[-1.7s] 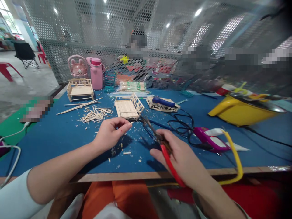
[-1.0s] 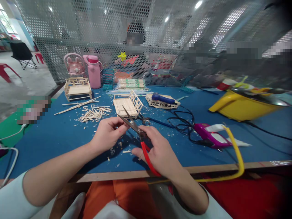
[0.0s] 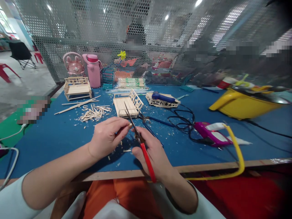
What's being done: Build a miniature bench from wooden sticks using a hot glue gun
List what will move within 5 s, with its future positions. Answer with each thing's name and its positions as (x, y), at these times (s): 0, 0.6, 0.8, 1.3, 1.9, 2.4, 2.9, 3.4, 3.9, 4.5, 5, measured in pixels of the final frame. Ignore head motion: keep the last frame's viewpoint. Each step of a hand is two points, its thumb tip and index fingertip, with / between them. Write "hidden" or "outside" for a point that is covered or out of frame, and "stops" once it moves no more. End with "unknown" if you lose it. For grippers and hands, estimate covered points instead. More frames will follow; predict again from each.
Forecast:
red and yellow handled scissors: (140, 139) (146, 133) (170, 134) (182, 127) stops
blue hot glue gun: (164, 98) (164, 98) (164, 98) (164, 98) (164, 98) (164, 98) (164, 98) (164, 98) (164, 98) (170, 90) (180, 85)
flat wooden stick platform: (162, 102) (162, 102) (162, 102) (162, 102) (162, 102) (162, 102) (162, 102) (162, 102) (162, 102) (161, 92) (162, 98)
short wooden stick: (130, 125) (128, 122) (127, 126) (127, 117) (122, 115) stops
left hand: (129, 126)/(131, 126) (127, 122)/(128, 124) (127, 125)/(127, 129) (121, 119)/(122, 122) (120, 115)/(122, 118) (121, 117)/(121, 117) (121, 115)/(121, 118) stops
right hand: (131, 149)/(130, 128) (141, 138)/(144, 129) (170, 139)/(170, 130) (139, 120)/(135, 119) (124, 115)/(121, 117) (123, 113)/(119, 114) (123, 113)/(119, 115) (149, 100)/(145, 97) (172, 89)/(168, 84) (165, 94)/(167, 93) (175, 83)/(167, 90)

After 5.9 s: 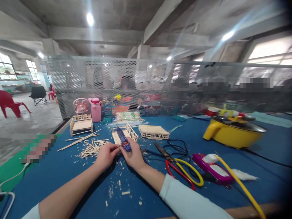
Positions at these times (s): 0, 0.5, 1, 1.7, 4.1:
blue hot glue gun: (124, 140) (130, 140) (131, 138) (135, 136) (127, 144)
short wooden stick: (119, 148) (122, 148) (118, 147) (115, 149) (106, 143)
left hand: (119, 148)/(121, 149) (120, 152)/(123, 151) (115, 146)/(118, 148) (115, 150)/(111, 152) (105, 140)/(105, 137)
right hand: (121, 146)/(121, 145) (122, 149)/(123, 145) (121, 146)/(123, 141) (132, 144)/(131, 144) (128, 148)/(131, 151)

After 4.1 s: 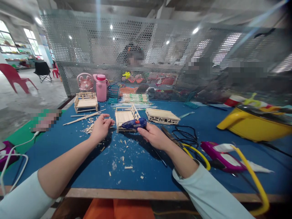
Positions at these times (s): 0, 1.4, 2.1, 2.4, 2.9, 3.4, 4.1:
blue hot glue gun: (135, 124) (163, 115) stops
short wooden stick: (112, 122) (125, 127) (123, 127) (121, 127) stops
left hand: (111, 119)/(111, 116) (122, 128)/(123, 130) (120, 125)/(121, 128) (113, 128)/(115, 124) (117, 130)/(118, 128) stops
right hand: (137, 128)/(139, 131) (131, 124)/(128, 125) (126, 126)/(124, 128) (123, 126)/(121, 127) (121, 126)/(118, 125) (121, 126)/(117, 125) (124, 128)/(119, 125)

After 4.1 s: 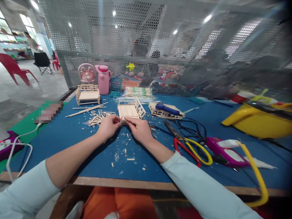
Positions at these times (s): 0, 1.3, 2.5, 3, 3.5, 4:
unfinished stick bench with railing: (130, 110) (130, 110) (130, 110) (131, 112) (131, 111) (124, 115)
left hand: (120, 123)/(121, 122) (118, 122)/(120, 120) (130, 122)/(131, 123) (115, 123)/(118, 125) (116, 106)/(114, 107) (117, 109)/(118, 120)
right hand: (127, 121)/(122, 119) (135, 121)/(132, 122) (130, 123)/(134, 120) (144, 118)/(138, 110) (147, 111)/(147, 111) (149, 109)/(146, 108)

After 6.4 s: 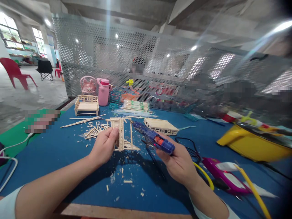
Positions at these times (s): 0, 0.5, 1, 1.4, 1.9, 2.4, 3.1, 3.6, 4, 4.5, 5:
blue hot glue gun: (154, 137) (154, 139) (154, 138) (160, 136) (184, 135) (175, 149) (165, 166) (160, 163) (163, 164) stops
unfinished stick bench with railing: (122, 135) (122, 134) (122, 134) (120, 131) (123, 134) (127, 131) (130, 145) stops
left hand: (117, 128)/(115, 142) (117, 128)/(115, 142) (117, 128)/(114, 142) (116, 125)/(113, 139) (122, 122)/(113, 134) (128, 121)/(118, 123) (133, 141)/(128, 137) (133, 140)/(129, 136) (133, 140)/(129, 136) (133, 139)/(128, 135) (132, 138)/(127, 134)
right hand: (155, 148)/(148, 133) (154, 150)/(147, 134) (155, 149)/(148, 136) (166, 145)/(158, 134) (178, 145)/(168, 139) unknown

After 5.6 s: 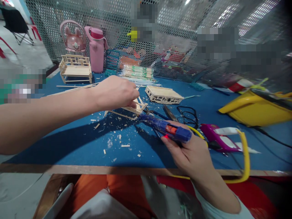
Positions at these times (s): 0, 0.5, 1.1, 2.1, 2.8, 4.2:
blue hot glue gun: (166, 128) (166, 129) (164, 131) (169, 89) (207, 88) (207, 88)
unfinished stick bench with railing: (129, 110) (129, 110) (129, 110) (134, 110) (141, 111) (142, 99)
left hand: (133, 103)/(128, 100) (133, 103)/(127, 99) (133, 103)/(127, 100) (140, 95)/(130, 94) (158, 98)/(166, 71) (132, 90)/(134, 98)
right hand: (162, 136)/(158, 124) (163, 137)/(158, 128) (165, 140)/(160, 129) (169, 88)/(165, 86) (155, 84)/(157, 76) (166, 101)/(164, 104)

